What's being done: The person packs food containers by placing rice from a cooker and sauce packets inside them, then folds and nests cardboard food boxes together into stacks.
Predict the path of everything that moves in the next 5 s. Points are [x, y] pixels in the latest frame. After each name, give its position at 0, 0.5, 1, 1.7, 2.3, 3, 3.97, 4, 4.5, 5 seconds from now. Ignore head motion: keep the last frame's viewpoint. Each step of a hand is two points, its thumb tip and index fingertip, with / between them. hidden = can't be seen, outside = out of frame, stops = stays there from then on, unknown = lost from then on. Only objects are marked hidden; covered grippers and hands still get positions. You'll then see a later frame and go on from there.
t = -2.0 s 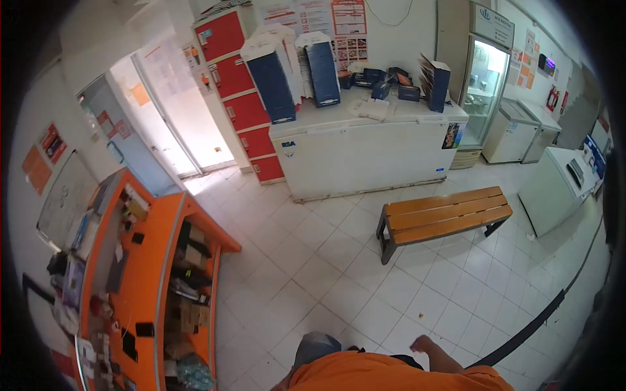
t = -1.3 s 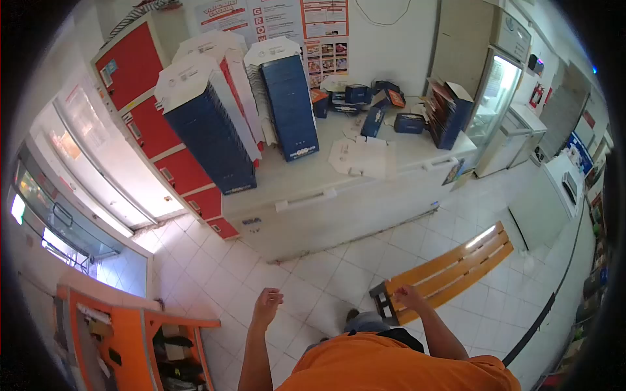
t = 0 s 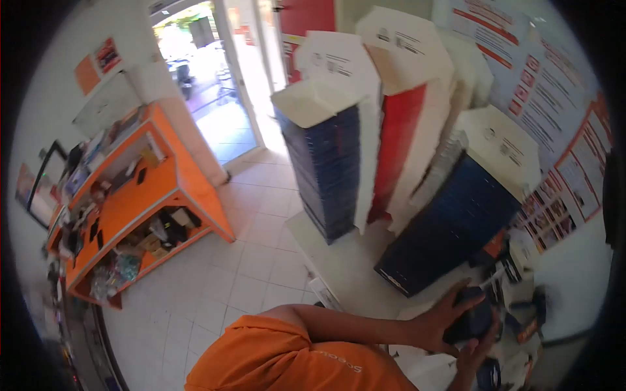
tall stack of nested blue food boxes: [452, 225] [452, 225] [446, 246] [431, 258] [426, 259] [431, 247] [434, 256] [434, 256] [437, 249] [451, 244]
blue and orange cardboard food box: [471, 315] [473, 357] [551, 199] [494, 218] [469, 217] [473, 206] [471, 222] [473, 223] [477, 224] [485, 216]
left hand: [453, 351]/[479, 297] [459, 304]/[493, 245] [437, 228]/[454, 205] [421, 237]/[440, 194] [414, 237]/[425, 207] [397, 232]/[392, 236] [406, 228]/[402, 227] [407, 227]/[403, 227] [393, 227]/[392, 230] [378, 276]/[375, 273]
right hand: [480, 334]/[496, 310] [506, 346]/[497, 325] [547, 213]/[538, 207] [507, 248]/[524, 232] [498, 228]/[513, 225] [464, 275]/[447, 270] [466, 278]/[449, 275] [466, 278]/[449, 276] [485, 283]/[482, 284] [509, 270]/[514, 261]

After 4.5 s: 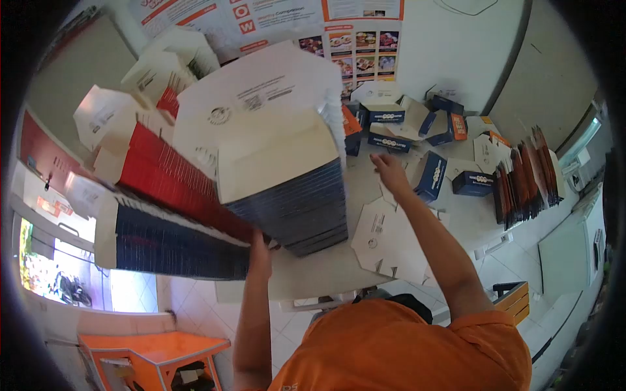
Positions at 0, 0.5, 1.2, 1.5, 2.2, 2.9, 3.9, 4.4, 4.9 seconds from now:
tall stack of nested blue food boxes: [291, 200] [289, 188] [289, 188] [286, 184] [290, 219] [290, 228] [294, 217] [300, 202] [322, 174]
blue and orange cardboard food box: [277, 156] [271, 145] [271, 145] [251, 117] hidden hidden hidden hidden hidden
blue and orange cardboard food box: [384, 109] [382, 105] [459, 214] [434, 118] [292, 116] [298, 132] [278, 159] [285, 150] [287, 150]
left hand: [254, 224]/[263, 220] [292, 262]/[289, 262] [434, 260]/[420, 195] [253, 162]/[230, 144] [248, 230]/[222, 198] [246, 224]/[221, 204] [255, 228]/[238, 195] [260, 223]/[245, 189] [301, 209]/[261, 203]
right hand: [371, 157]/[373, 159] [385, 120]/[380, 110] [465, 162]/[455, 151] [417, 98]/[400, 94] [320, 130]/[315, 95] [334, 121]/[330, 86] [228, 119]/[212, 74] [240, 117]/[259, 129] [344, 121]/[357, 123]

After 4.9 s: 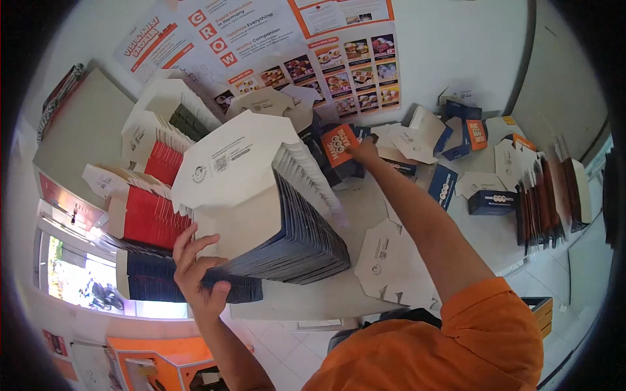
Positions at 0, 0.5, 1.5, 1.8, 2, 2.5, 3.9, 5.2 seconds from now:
tall stack of nested blue food boxes: [279, 235] [262, 265] [262, 265] [262, 265] [262, 265] [251, 282] [167, 343] [244, 280]
blue and orange cardboard food box: [339, 150] [280, 216] [144, 366] [178, 340] [165, 269] [142, 289] [105, 360] [226, 240]
left hand: [235, 284]/[220, 265] [381, 269]/[282, 243] [219, 227]/[205, 195] [236, 243]/[219, 208] [213, 258]/[187, 230] [212, 272]/[191, 251] [210, 276]/[184, 256] [308, 278]/[275, 255]
right hand: [344, 143]/[359, 143] [413, 109]/[401, 78] [272, 139]/[310, 88] [291, 156]/[308, 114] [267, 134]/[278, 104] [254, 174]/[270, 143] [263, 188]/[283, 153] [270, 270]/[250, 262]

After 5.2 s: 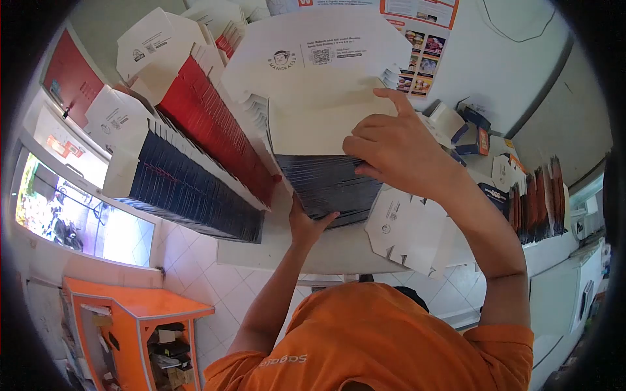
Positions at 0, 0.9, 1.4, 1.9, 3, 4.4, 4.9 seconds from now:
tall stack of nested blue food boxes: [328, 176] [344, 159] [334, 165] [334, 165] [334, 165] [332, 187] [335, 188]
blue and orange cardboard food box: hidden hidden [447, 171] [460, 168] [432, 236] [356, 89] [351, 100]
left hand: [338, 215]/[307, 186] [332, 231]/[289, 217] [371, 270]/[368, 267] [408, 265]/[402, 270] [428, 294]/[432, 232] [286, 170]/[257, 128] [289, 172]/[265, 145]
right hand: [363, 168]/[355, 150] [388, 126]/[400, 112] [435, 151]/[437, 148] [455, 139]/[459, 131] [448, 231]/[453, 213] [387, 99]/[388, 73] [392, 87]/[389, 64]

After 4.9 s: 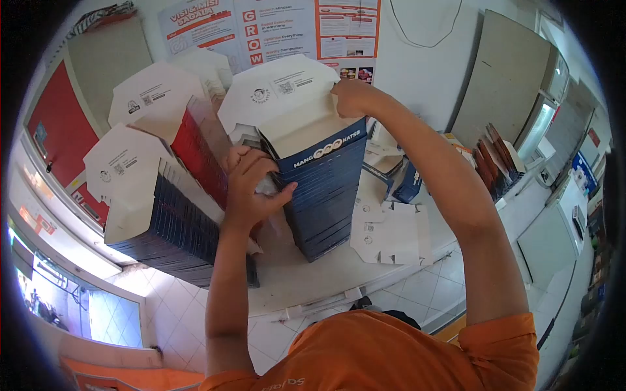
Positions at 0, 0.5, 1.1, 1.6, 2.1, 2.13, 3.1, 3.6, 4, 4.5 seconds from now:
tall stack of nested blue food boxes: [323, 200] [321, 189] [325, 172] [313, 177] [313, 177] [313, 177] [323, 194] [326, 186] [354, 185] [344, 172]
blue and orange cardboard food box: [313, 135] [302, 146] [310, 138] [306, 135] [306, 135] [306, 135] hidden hidden hidden hidden
blue and orange cardboard food box: [381, 166] [381, 166] [380, 163] [427, 137] [443, 143] [415, 139] [313, 133] [314, 134] [311, 128] [320, 123]
blue and orange cardboard food box: [407, 183] [407, 183] [407, 183] [407, 183] [407, 183] [407, 183] [407, 183] [407, 183] [407, 183] [414, 171]
left hand: [292, 185]/[273, 166] [297, 182]/[282, 163] [309, 168]/[279, 143] [438, 204]/[427, 153] [409, 208]/[385, 121] [392, 205]/[352, 109] [291, 185]/[273, 164] [294, 179]/[282, 153] [318, 173]/[304, 139] [314, 172]/[293, 149]
right hand: [345, 114]/[338, 98] [316, 115]/[336, 117] [384, 179]/[388, 156] [434, 183]/[449, 150] [441, 94]/[424, 94] [427, 86]/[410, 87] [344, 108]/[340, 93] [317, 106]/[333, 95] [308, 107]/[308, 97] [398, 183]/[415, 171]

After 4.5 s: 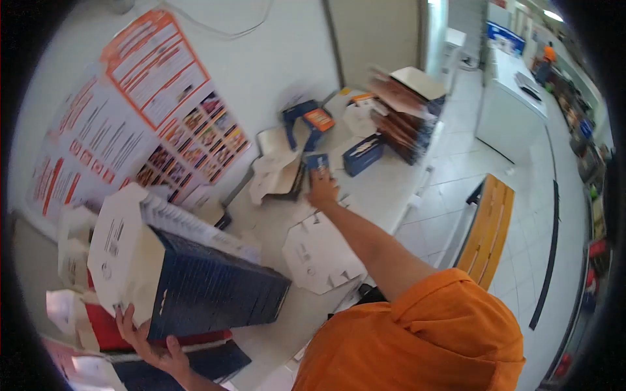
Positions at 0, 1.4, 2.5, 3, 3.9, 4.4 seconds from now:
tall stack of nested blue food boxes: [205, 288] [163, 273] [198, 316] [198, 325] [195, 267] [187, 292]
blue and orange cardboard food box: [281, 179] [229, 268] [154, 233] [176, 234] [152, 307] [168, 289]
blue and orange cardboard food box: [210, 213] hidden hidden hidden [208, 211] [224, 196]
blue and orange cardboard food box: [317, 168] [335, 172] stops
left hand: [170, 335]/[146, 320] [280, 347]/[225, 323] [167, 335]/[135, 332] [165, 344]/[143, 344] [177, 319]/[130, 306] [180, 328]/[143, 319]
right hand: [305, 196]/[316, 170] [305, 346]/[297, 336] [152, 241]/[143, 218] [163, 220]/[153, 199] [221, 207]/[230, 203] [232, 208]/[231, 196]

